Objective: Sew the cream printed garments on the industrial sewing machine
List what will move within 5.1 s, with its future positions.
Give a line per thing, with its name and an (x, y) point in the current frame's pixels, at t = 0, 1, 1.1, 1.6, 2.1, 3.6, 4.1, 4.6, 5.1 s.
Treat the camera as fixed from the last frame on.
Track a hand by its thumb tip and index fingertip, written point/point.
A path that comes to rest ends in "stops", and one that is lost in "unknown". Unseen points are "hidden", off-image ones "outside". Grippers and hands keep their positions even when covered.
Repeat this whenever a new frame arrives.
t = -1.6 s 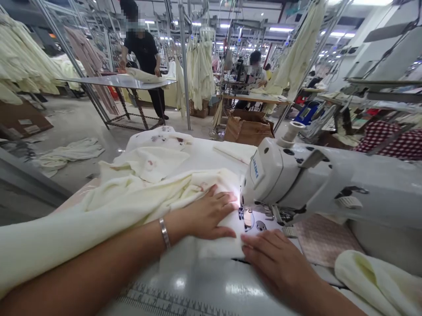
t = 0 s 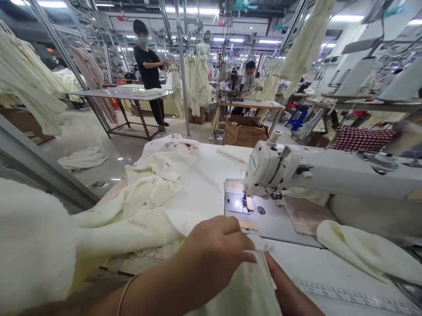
cream printed garment: (142, 233) (151, 222) (151, 221) (158, 215) (160, 215) (160, 221) (151, 229) (150, 232) (143, 234)
left hand: (257, 250)/(254, 254) (232, 201)/(233, 203) (232, 202)/(234, 203) (238, 209)/(242, 207) (241, 224)/(245, 225) (238, 228)/(241, 240) (235, 244)/(234, 254) (236, 247)/(236, 246) (235, 252)/(230, 240)

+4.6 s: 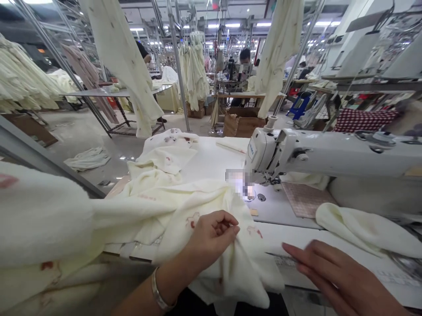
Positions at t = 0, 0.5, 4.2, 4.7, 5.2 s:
cream printed garment: (155, 219) (149, 222) (152, 212) (119, 214) (131, 222)
left hand: (237, 229)/(237, 229) (236, 234)/(231, 224) (261, 264)/(257, 265) (232, 222)/(230, 218) (238, 200)/(231, 206)
right hand: (299, 264)/(277, 241) (270, 235)/(256, 228) unknown

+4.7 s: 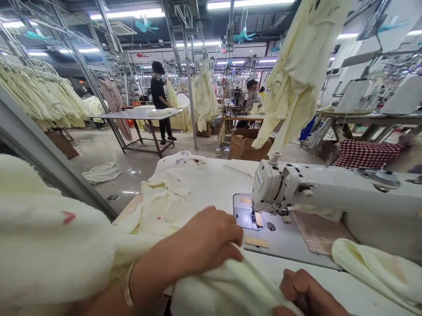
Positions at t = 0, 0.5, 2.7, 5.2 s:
cream printed garment: (138, 241) (146, 250) (159, 247) (137, 240)
left hand: (241, 257)/(239, 252) (247, 232)/(239, 237) (224, 244)/(244, 251) (224, 215)/(227, 218)

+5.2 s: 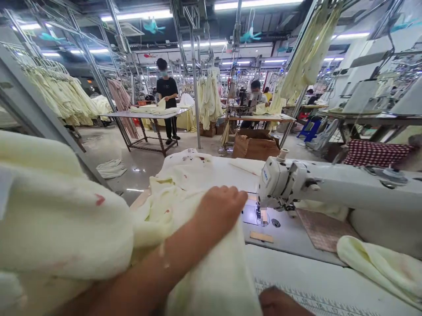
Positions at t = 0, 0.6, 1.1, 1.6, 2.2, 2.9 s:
cream printed garment: (152, 228) (182, 225) (190, 225) (191, 212) (195, 217) (188, 205)
left hand: (233, 209)/(235, 212) (255, 221)/(254, 221) (268, 242)/(264, 222) (263, 230)/(261, 222) (289, 301)/(278, 264) (262, 237)/(259, 223)

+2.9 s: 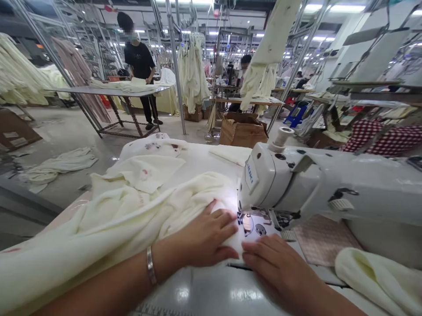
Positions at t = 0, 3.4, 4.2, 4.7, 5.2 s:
cream printed garment: (132, 219) (103, 259) (112, 256) (125, 243) (131, 247)
left hand: (241, 258)/(239, 234) (219, 220)/(223, 222) outside/(238, 278) (244, 262)/(244, 233) (238, 256)/(244, 253)
right hand: (257, 259)/(244, 259) outside/(234, 309) (250, 252)/(235, 244) (263, 225)/(261, 229) (253, 293)/(243, 289)

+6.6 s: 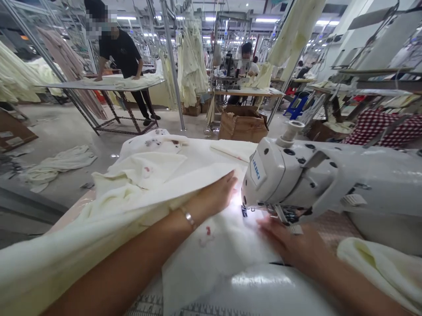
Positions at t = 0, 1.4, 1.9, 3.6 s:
cream printed garment: (135, 215) (132, 230) (139, 221) (145, 230)
left hand: (234, 190)/(237, 187) (247, 260)/(243, 259) (243, 230)/(243, 217) (219, 259)/(219, 238)
right hand: (269, 227)/(262, 222) (254, 268)/(250, 270) (250, 241)/(246, 238) (263, 239)/(252, 234)

